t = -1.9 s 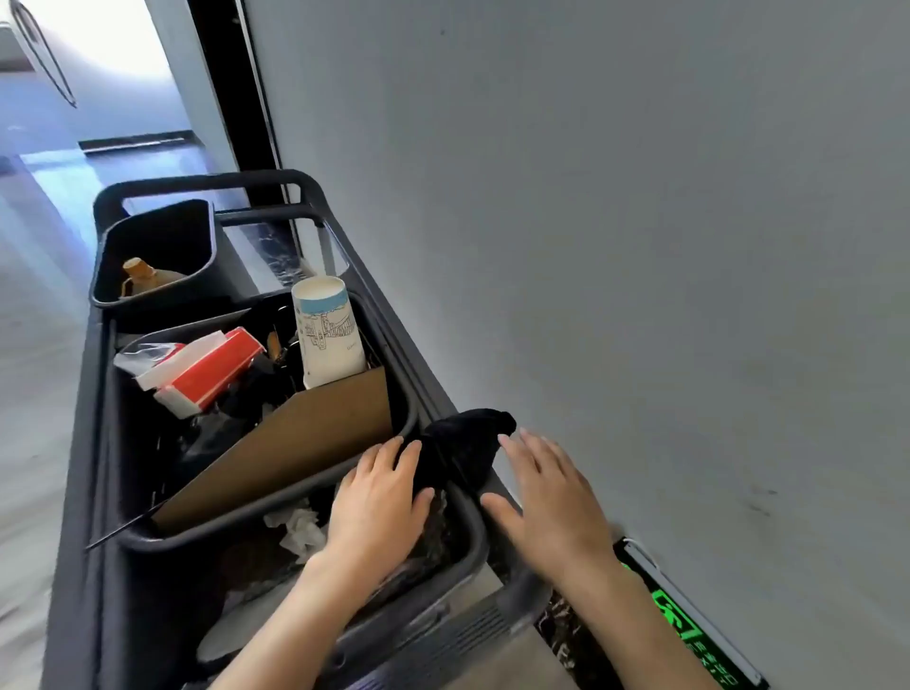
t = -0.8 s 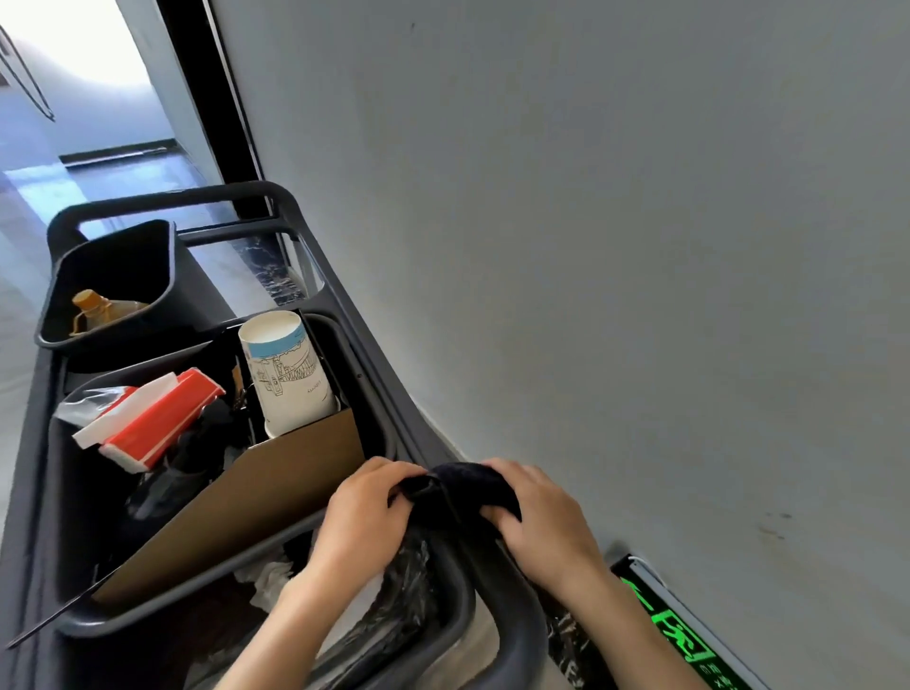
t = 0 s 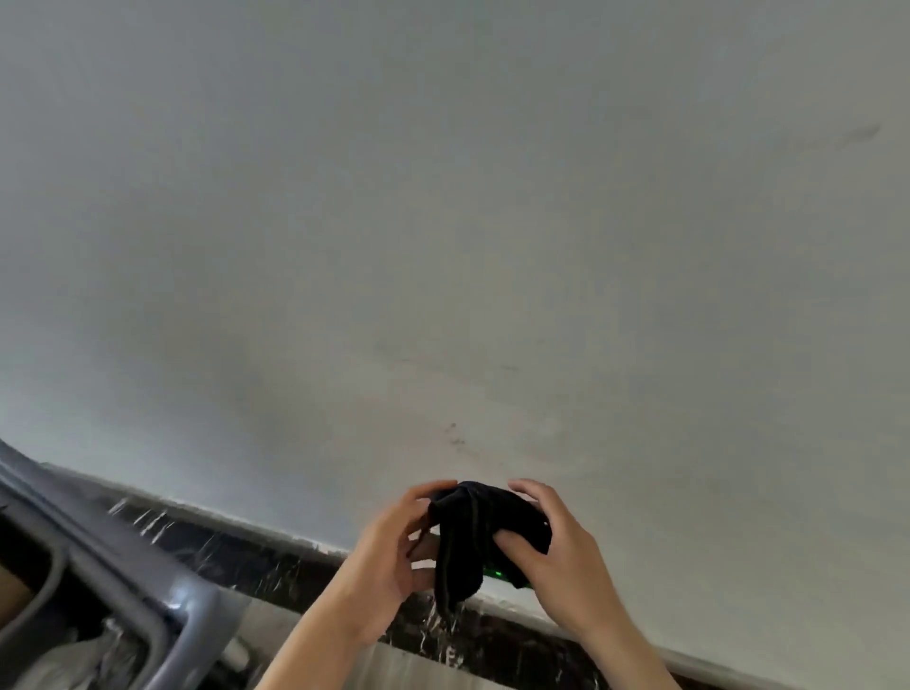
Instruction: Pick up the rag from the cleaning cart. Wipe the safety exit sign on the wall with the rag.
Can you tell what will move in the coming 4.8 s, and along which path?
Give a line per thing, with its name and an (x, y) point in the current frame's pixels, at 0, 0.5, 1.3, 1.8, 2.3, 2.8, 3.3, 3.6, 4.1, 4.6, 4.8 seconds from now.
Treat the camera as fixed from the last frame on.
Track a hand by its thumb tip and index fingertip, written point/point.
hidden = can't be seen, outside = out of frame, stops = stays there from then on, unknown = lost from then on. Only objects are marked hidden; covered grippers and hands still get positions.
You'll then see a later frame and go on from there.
black rag: (481, 534) (509, 552) (503, 576) (495, 585) (497, 581) (484, 560) (447, 525) (440, 528) (465, 538) (517, 553) (527, 557)
left hand: (436, 501)/(465, 494) (493, 537)/(497, 531) (465, 552)/(499, 567) (443, 514)/(442, 493) (473, 462)/(473, 440) stops
right hand: (498, 533)/(503, 491) (514, 540)/(520, 513) (507, 565)/(512, 552) (497, 576)/(508, 562) (495, 572)/(509, 558) (480, 556)/(493, 538) (443, 545)/(441, 519) (427, 560)/(430, 532) (454, 565)/(458, 539) (509, 582)/(514, 553) (524, 590)/(525, 554)

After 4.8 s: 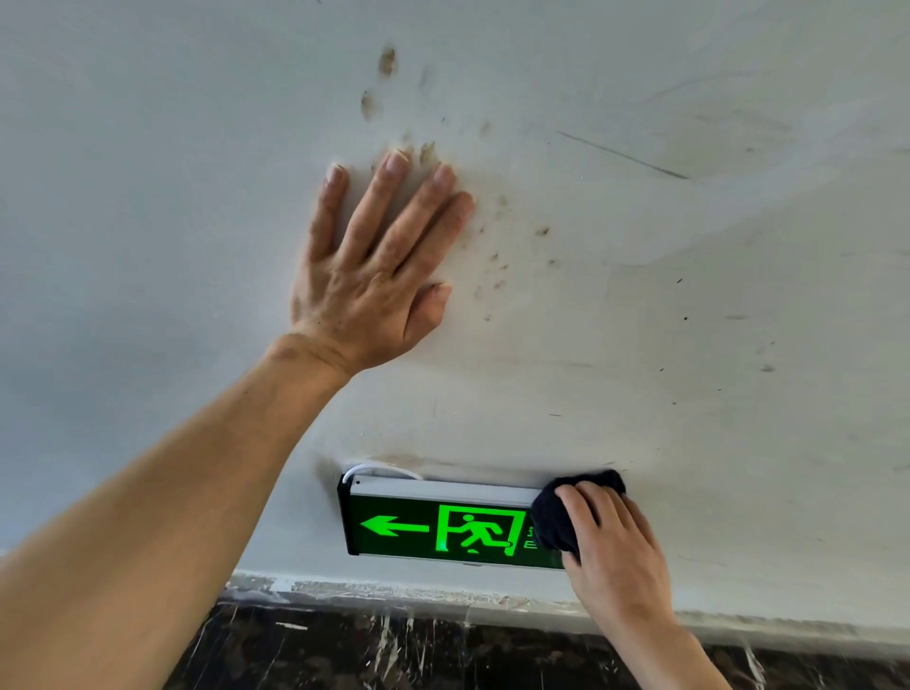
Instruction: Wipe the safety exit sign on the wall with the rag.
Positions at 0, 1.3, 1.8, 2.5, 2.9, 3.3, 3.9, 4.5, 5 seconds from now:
black rag: (572, 508) (651, 531) (618, 554) (524, 590) (455, 582) (460, 607) (470, 653) (608, 562) (537, 543)
right hand: (574, 577)/(566, 504) (629, 525)/(648, 503) (619, 540)/(630, 522) (526, 576)/(517, 555) (455, 571)/(445, 549) unknown

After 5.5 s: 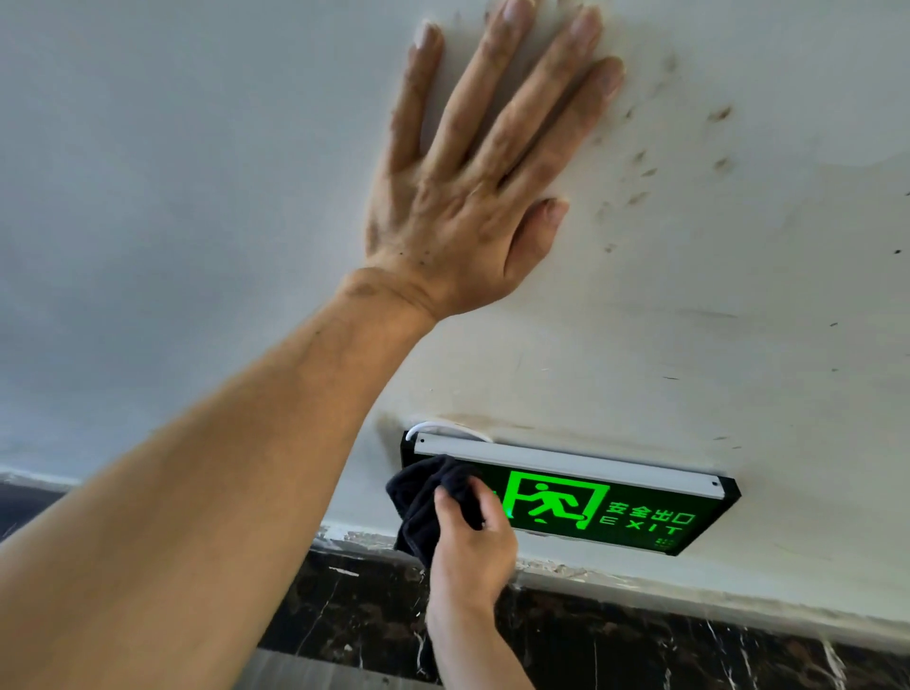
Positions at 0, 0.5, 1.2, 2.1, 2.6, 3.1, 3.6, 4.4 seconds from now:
black rag: (429, 501) (485, 562) (667, 549) (479, 522) (401, 525) (656, 591) (624, 564) (481, 543)
right hand: (439, 483)/(454, 474) (509, 549)/(528, 530) (675, 535)/(708, 530) (477, 504)/(495, 493) (405, 512)/(421, 501) (661, 584)/(671, 576) (622, 543)/(646, 541) (484, 525)/(496, 522)

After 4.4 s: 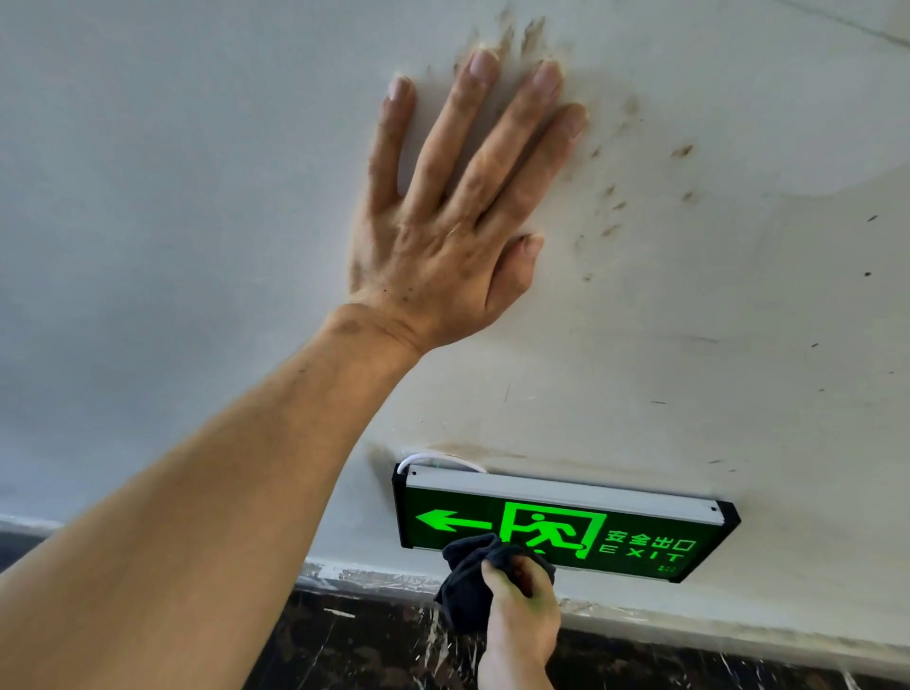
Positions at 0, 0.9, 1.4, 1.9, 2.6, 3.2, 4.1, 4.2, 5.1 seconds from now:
black rag: (479, 579) (442, 600) (614, 627) (701, 640) (423, 584) (337, 511) (380, 524) (382, 530) (513, 611)
left hand: (528, 212)/(549, 97) (528, 219)/(544, 98) (538, 248)/(543, 107) (728, 643)/(692, 554) (435, 606)/(414, 545) (350, 520)/(313, 503) (390, 542)/(389, 510) (390, 548)/(390, 514) (506, 623)/(496, 559)
right hand: (481, 560)/(494, 556) (453, 596)/(464, 586) (633, 605)/(649, 583) (712, 604)/(720, 583) (645, 406)/(681, 306) (614, 331)/(677, 242) (615, 335)/(675, 248) (616, 335)/(674, 245) (627, 341)/(676, 242)

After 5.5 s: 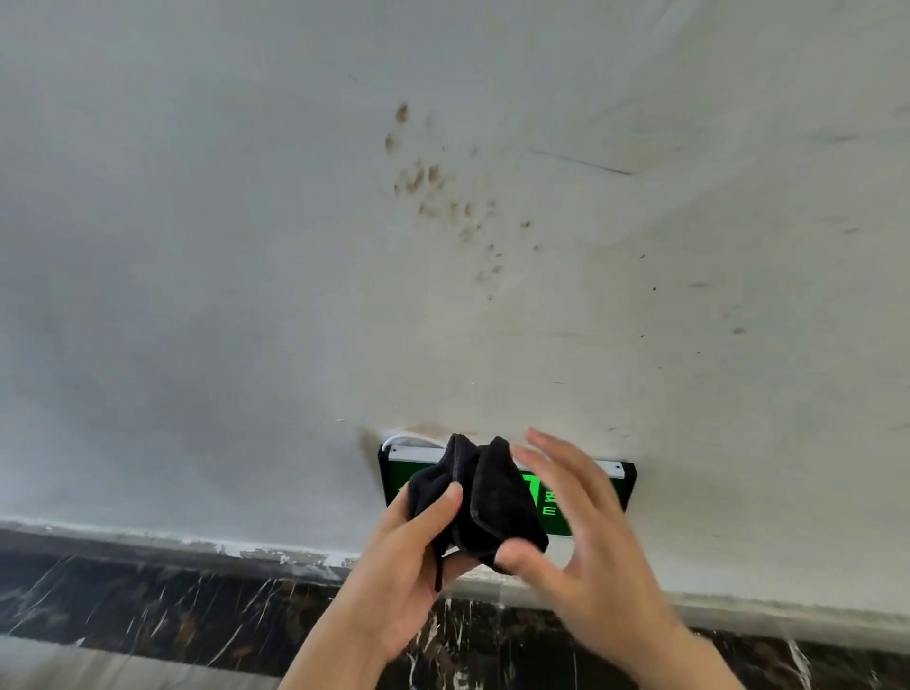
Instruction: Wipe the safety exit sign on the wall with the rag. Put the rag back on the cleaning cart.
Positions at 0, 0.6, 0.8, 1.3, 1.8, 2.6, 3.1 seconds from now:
black rag: (479, 501) (527, 528) (531, 485) hidden hidden hidden hidden
left hand: (461, 491)/(476, 472) (485, 521)/(496, 514) (487, 501)/(479, 467) unknown
right hand: (488, 551)/(505, 448) (574, 504)/(558, 488) (605, 440)/(582, 430) unknown

